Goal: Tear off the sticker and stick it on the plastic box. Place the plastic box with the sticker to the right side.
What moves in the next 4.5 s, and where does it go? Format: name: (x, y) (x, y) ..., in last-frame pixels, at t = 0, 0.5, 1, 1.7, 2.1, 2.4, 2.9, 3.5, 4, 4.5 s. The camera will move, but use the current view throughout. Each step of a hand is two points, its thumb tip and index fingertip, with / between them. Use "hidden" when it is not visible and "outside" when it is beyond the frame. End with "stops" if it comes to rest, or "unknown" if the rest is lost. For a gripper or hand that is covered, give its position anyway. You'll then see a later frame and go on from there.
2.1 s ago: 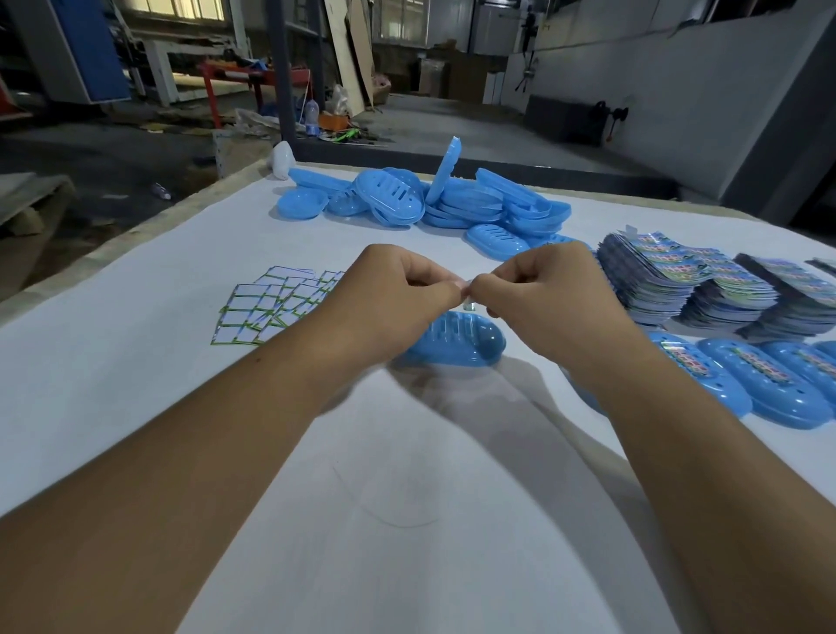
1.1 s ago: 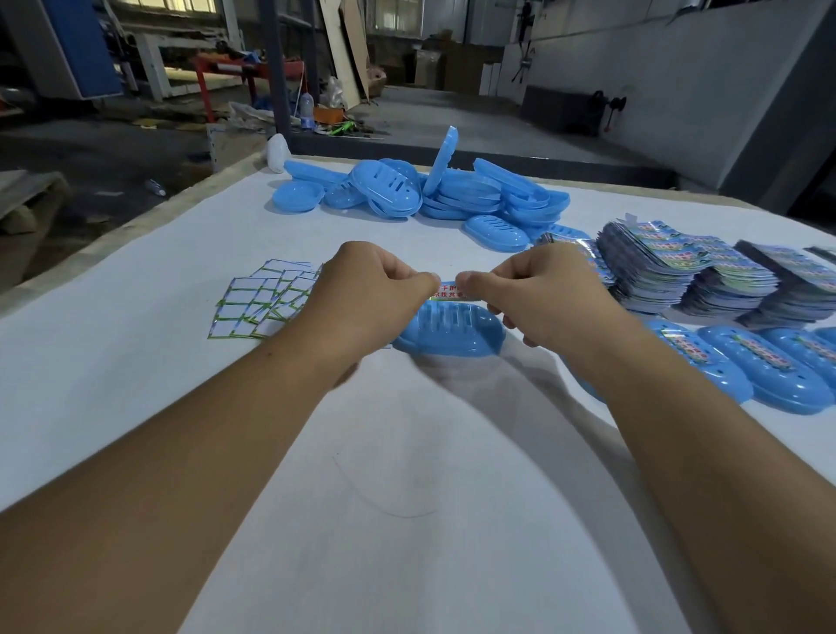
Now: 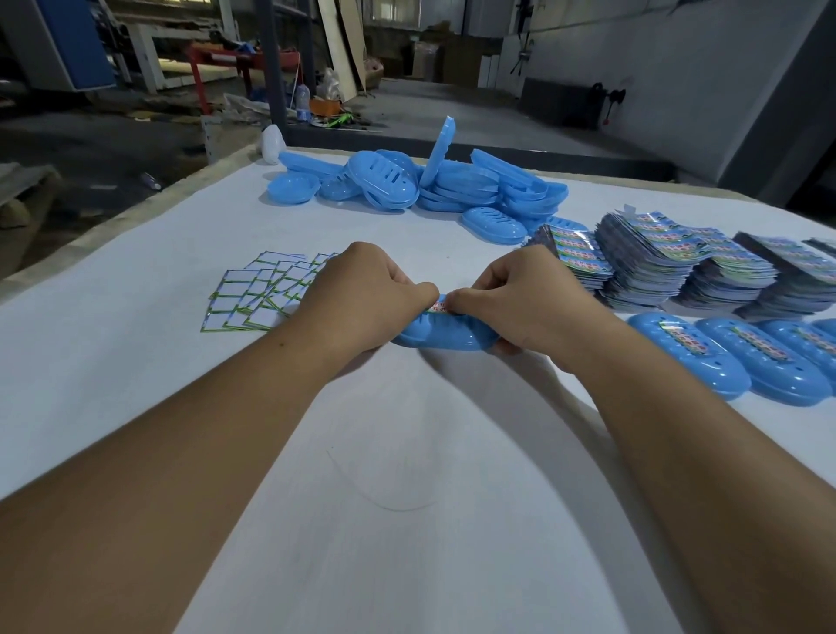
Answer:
blue plastic soap box: (447, 327) (451, 331) (450, 325) (458, 333) (540, 364) (579, 367) (616, 379) hidden hidden hidden
small colorful sticker: (440, 305) (445, 307) (443, 306) (467, 320) hidden hidden hidden hidden hidden hidden
left hand: (424, 290)/(408, 312) (430, 291)/(409, 299) (434, 285)/(399, 283) (416, 246)/(397, 256) (423, 248)/(398, 264) (424, 245)/(392, 272) (418, 258)/(392, 277) (420, 260)/(407, 273) (500, 237)/(502, 200) (530, 247)/(481, 227)
right hand: (444, 299)/(471, 316) (447, 295)/(478, 318) (439, 294)/(484, 320) (423, 335)/(440, 297) (467, 337)/(544, 337) (512, 330)/(548, 317) (550, 326)/(541, 304) (471, 309)/(475, 301) (474, 306)/(472, 298) (467, 305)/(480, 291)

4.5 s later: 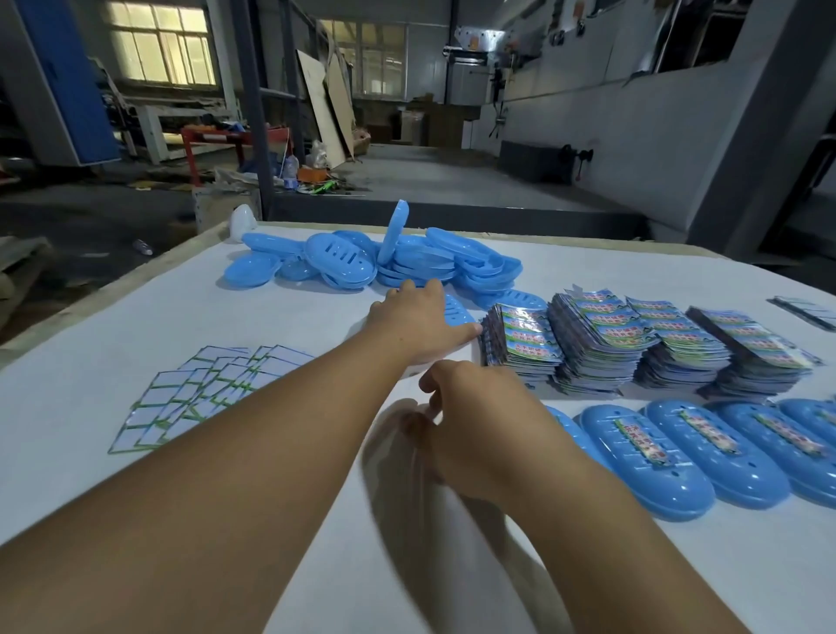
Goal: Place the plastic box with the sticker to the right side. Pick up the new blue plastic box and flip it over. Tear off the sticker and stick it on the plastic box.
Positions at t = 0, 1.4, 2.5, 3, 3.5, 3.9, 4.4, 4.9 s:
blue plastic soap box: (453, 312) (376, 433) stops
sticker backing sheet: hidden (296, 426) (385, 337) (391, 344) (390, 351) (357, 354) (310, 346) (272, 438)
small colorful sticker: hidden hidden (388, 351) (388, 364) (397, 363) (391, 366) (414, 363) (400, 373)
small colorful sticker: hidden hidden (391, 383) (393, 398) (392, 395) (361, 392) (306, 395) hidden
left hand: (484, 328)/(437, 305) (306, 401)/(267, 375) (356, 342)/(328, 323) (373, 348)/(339, 332) (368, 350)/(338, 340) (320, 348)/(320, 345) (269, 327)/(278, 325) (316, 360)/(310, 356)
right hand: (407, 405)/(425, 384) (423, 358)/(429, 372) (415, 338)/(418, 373) (382, 355)/(396, 376) (398, 357)/(395, 381) (411, 356)/(400, 381) (438, 349)/(419, 370) (421, 358)/(409, 376)

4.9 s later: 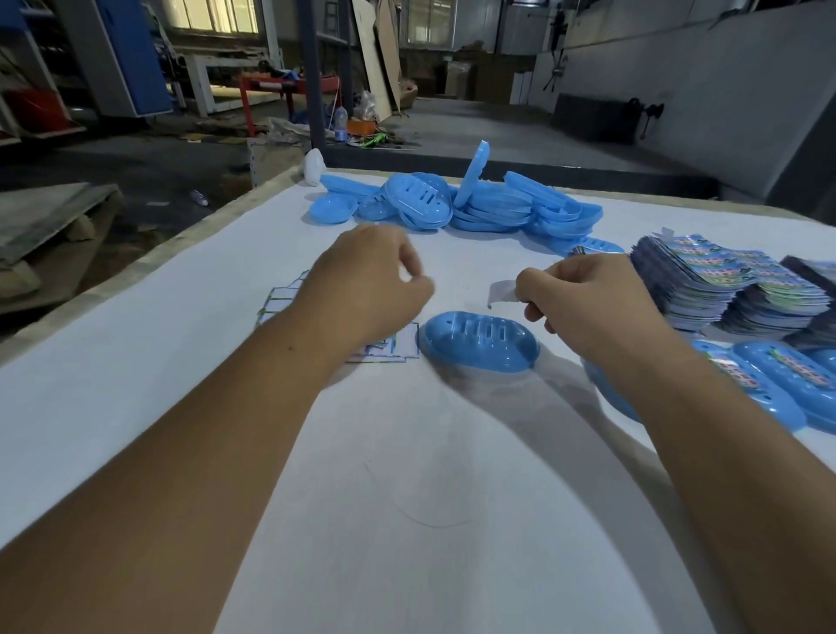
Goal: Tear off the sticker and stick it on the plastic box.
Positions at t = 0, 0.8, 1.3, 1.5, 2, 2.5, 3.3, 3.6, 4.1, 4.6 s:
blue plastic soap box: (478, 341) (478, 341) (478, 341) (478, 341) (482, 346) (482, 349) (484, 352) (483, 350) (474, 339) (547, 379)
small colorful sticker: (503, 292) (498, 291) (495, 277) (490, 288) (481, 320) (478, 324) (482, 327) (479, 325) (482, 328) hidden
left hand: (422, 279)/(415, 275) (494, 280)/(497, 291) (479, 257)/(473, 272) (471, 273)/(463, 288) (471, 305)/(452, 317) (471, 313)/(451, 326) (473, 314)/(451, 331) (478, 311)/(441, 298) (459, 274)/(442, 272) (459, 282)/(441, 275)
right hand: (524, 279)/(511, 294) (505, 284)/(504, 309) (510, 276)/(510, 306) (511, 270)/(511, 297) (496, 303)/(521, 336) (483, 314)/(517, 338) (484, 312)/(522, 343) (478, 314)/(522, 337) (457, 352)/(455, 293) (492, 354)/(558, 344)

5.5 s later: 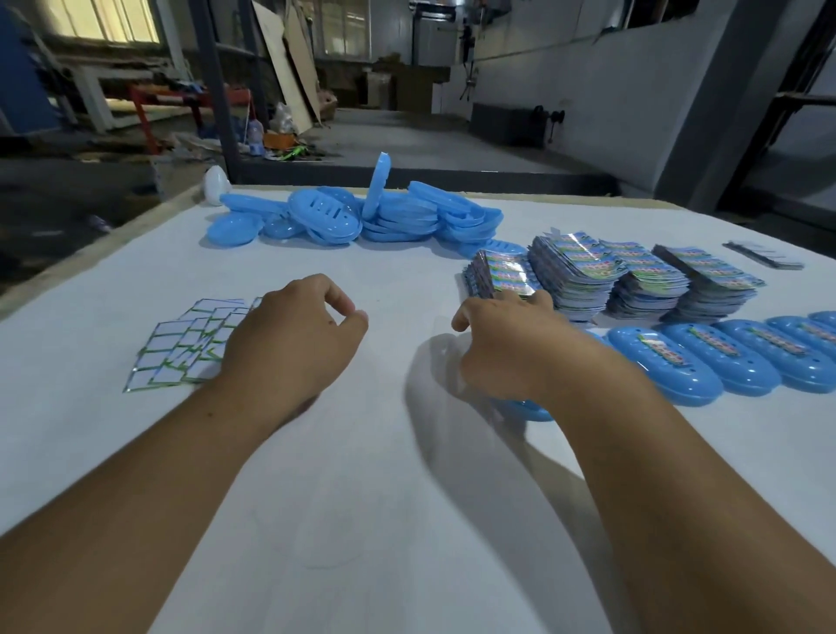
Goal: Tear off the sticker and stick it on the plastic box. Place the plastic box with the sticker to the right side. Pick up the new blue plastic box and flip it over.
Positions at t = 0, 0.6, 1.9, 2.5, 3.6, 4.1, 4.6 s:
blue plastic soap box: (525, 407) hidden hidden hidden hidden hidden (501, 395)
blue plastic soap box: (324, 214) (324, 214) (394, 283) (386, 349) (377, 358) stops
sticker backing sheet: hidden (279, 348) hidden (283, 347) (272, 319) (345, 269) (377, 253)
small colorful sticker: hidden (268, 365) hidden (270, 368) (259, 358) (334, 316) (368, 297)
left hand: (360, 304)/(344, 315) (318, 249)/(309, 243) (366, 283)/(362, 277) (295, 309)/(256, 313) (238, 321)/(235, 311) (333, 268)/(321, 268) (340, 284)/(354, 296)
right hand: (473, 357)/(459, 328) (400, 331)/(388, 305) (368, 311)/(391, 244) (377, 374)/(383, 322) (369, 365)/(372, 328) (370, 299)/(384, 308) (399, 281)/(426, 313)

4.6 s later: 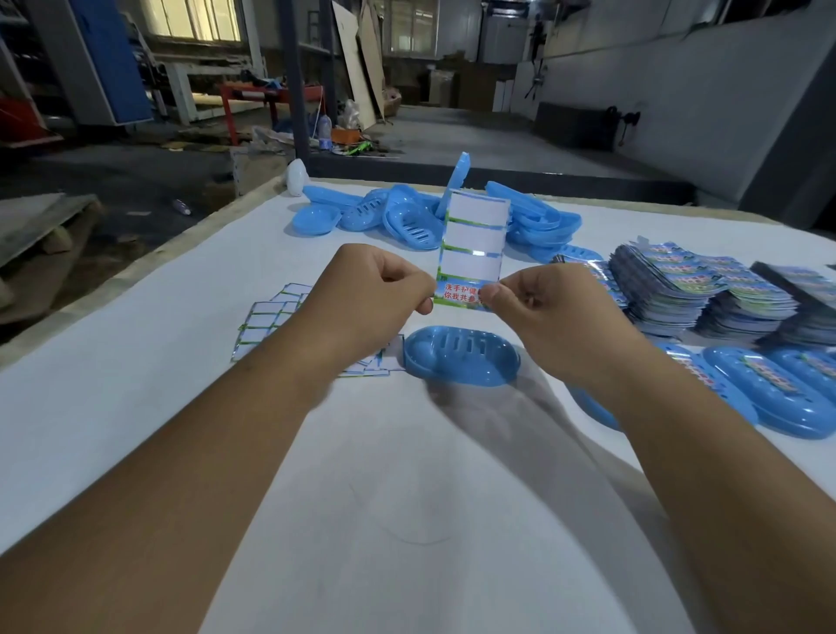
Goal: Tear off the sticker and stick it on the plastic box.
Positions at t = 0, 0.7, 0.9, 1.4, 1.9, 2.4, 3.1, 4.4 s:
sticker backing sheet: (470, 251) (461, 254) (472, 251) (425, 265) (357, 329) hidden hidden hidden
small colorful sticker: (461, 293) (460, 297) (463, 295) (470, 289) (465, 288) (457, 310) (467, 302) (457, 340)
left hand: (433, 279)/(444, 291) (451, 281)/(461, 298) (451, 279)/(456, 298) (392, 276)/(384, 306) (331, 302)/(295, 309) (460, 288)/(462, 302) (463, 274)/(453, 296) (443, 323)/(426, 340)
right hand: (486, 280)/(507, 313) (456, 282)/(466, 312) (465, 286)/(468, 305) (478, 283)/(479, 301) (481, 279)/(484, 301) (461, 294)/(474, 308) (473, 278)/(473, 311) (467, 330)/(490, 350)

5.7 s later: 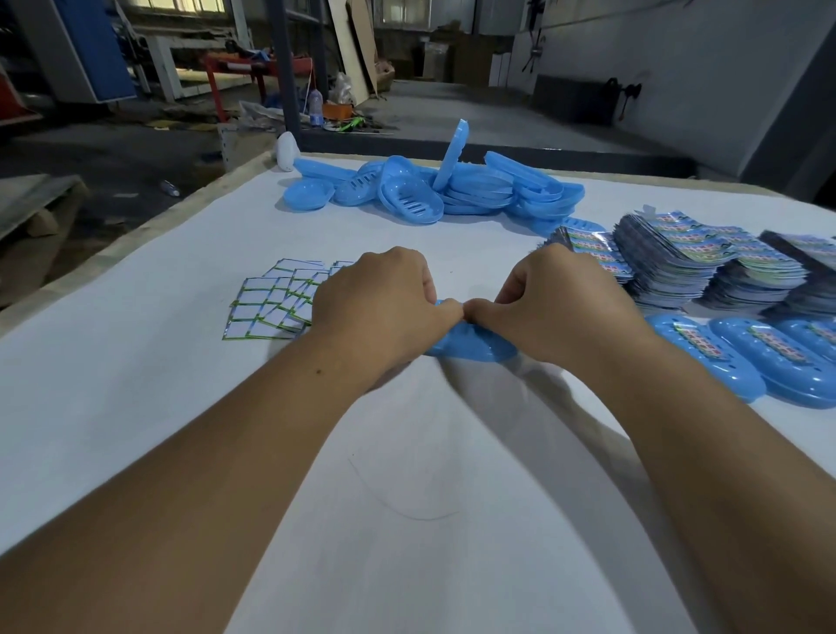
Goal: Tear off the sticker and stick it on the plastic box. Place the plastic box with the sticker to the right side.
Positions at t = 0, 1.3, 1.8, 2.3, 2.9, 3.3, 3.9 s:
blue plastic soap box: (470, 340) (545, 374) (608, 387) hidden hidden hidden hidden
left hand: (454, 295)/(421, 299) (439, 259)/(417, 282) (438, 262)/(415, 286) (438, 265)/(418, 286) (424, 264)/(409, 284) (405, 221)/(403, 201) (419, 213)/(416, 204)
right hand: (465, 302)/(506, 318) (481, 334)/(556, 332) (563, 330)/(553, 288) (546, 315)/(540, 290) (492, 311)/(491, 314) (483, 311)/(486, 309) (471, 317)/(479, 302)

